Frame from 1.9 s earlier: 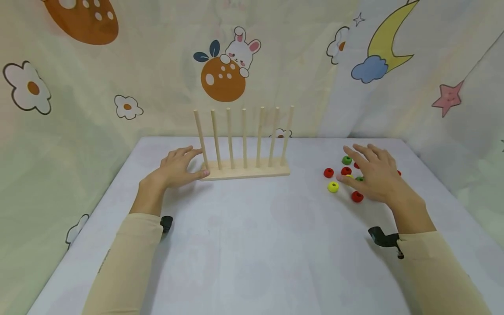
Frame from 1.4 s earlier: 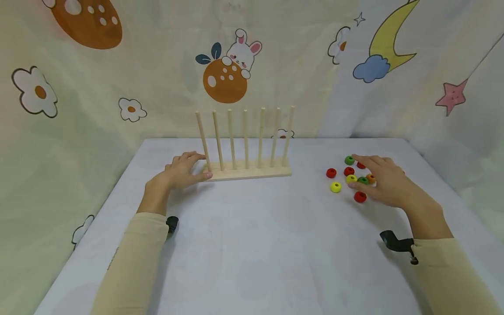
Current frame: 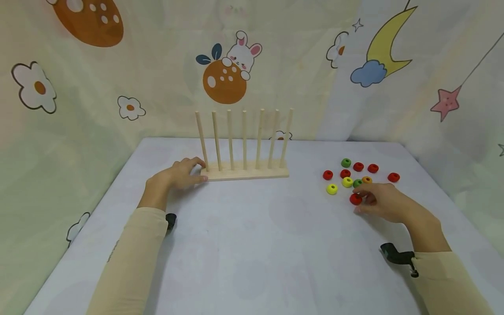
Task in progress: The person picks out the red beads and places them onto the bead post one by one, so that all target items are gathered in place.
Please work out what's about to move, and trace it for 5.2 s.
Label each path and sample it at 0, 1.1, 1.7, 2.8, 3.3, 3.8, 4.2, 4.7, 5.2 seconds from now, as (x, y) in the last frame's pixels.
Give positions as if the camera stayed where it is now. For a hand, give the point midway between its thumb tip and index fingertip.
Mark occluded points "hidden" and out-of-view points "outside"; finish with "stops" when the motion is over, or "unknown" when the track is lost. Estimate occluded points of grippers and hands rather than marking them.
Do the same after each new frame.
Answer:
red bead: (356, 199) (345, 194) (330, 183) (290, 171) (276, 163) (264, 160) (253, 154) (243, 144) (233, 136)
right hand: (356, 205) (344, 199) (328, 187) (288, 175) (276, 168) (263, 163) (253, 157) (242, 146) (232, 140)

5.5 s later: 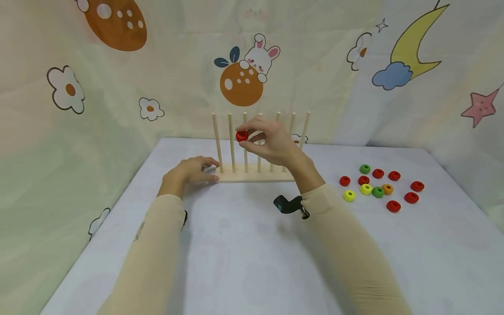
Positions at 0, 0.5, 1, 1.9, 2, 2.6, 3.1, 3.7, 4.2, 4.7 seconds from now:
red bead: (242, 136) (228, 130) (219, 119) (215, 111) (215, 112) (222, 170) stops
right hand: (240, 140) (224, 133) (215, 121) (210, 111) (210, 112) (211, 119) (223, 130) (251, 147) (272, 154) (293, 157)

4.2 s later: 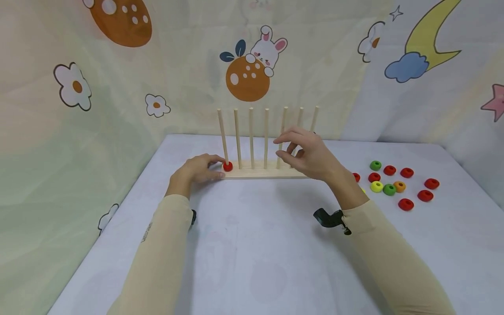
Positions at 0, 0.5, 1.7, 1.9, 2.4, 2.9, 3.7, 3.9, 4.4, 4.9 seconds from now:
red bead: (406, 205) (406, 205) (406, 205) (406, 205) (406, 205) (406, 205) (406, 205) (406, 205) (407, 203) (408, 194)
right hand: (279, 151) (300, 154) (358, 162) (364, 163) (384, 168) (395, 182) (410, 196) (410, 201) (406, 206) (402, 199)

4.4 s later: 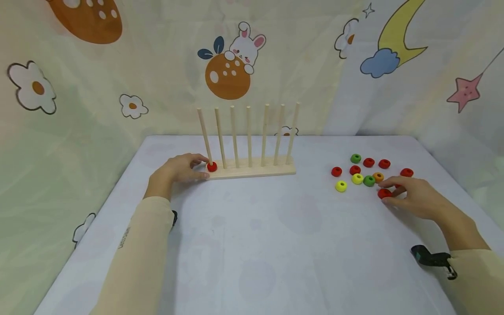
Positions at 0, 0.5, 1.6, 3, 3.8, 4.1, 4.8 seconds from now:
red bead: (384, 193) (385, 185) (352, 162) (315, 151) (295, 151) (288, 148) (266, 140)
right hand: (384, 197) (380, 190) (352, 167) (314, 154) (292, 154) (287, 152) (264, 145)

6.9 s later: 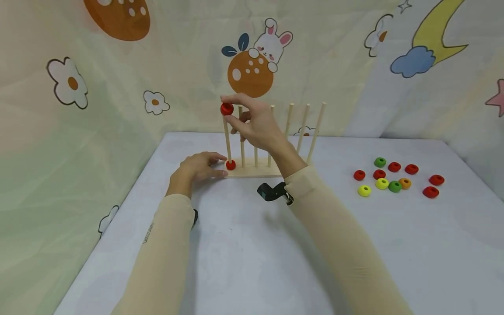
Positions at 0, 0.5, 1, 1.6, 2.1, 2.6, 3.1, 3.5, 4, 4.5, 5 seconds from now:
red bead: (227, 108) (224, 103) (230, 161) stops
right hand: (224, 109) (219, 106) (217, 110) (227, 121) (246, 137) (277, 147) (312, 150) (325, 156) (347, 158) (360, 161) (362, 162)

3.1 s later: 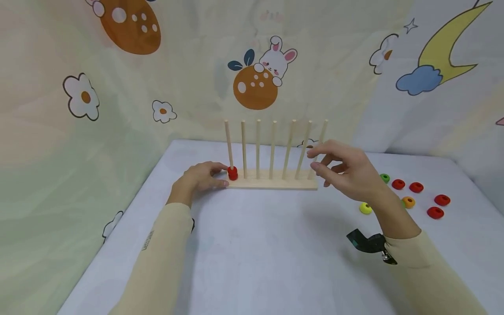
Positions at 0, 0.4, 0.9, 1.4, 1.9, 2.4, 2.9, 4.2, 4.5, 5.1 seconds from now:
right hand: (312, 166) (325, 172) (347, 175) (361, 178) (363, 178) (369, 176) (368, 180) (367, 182) (366, 185) (364, 187)

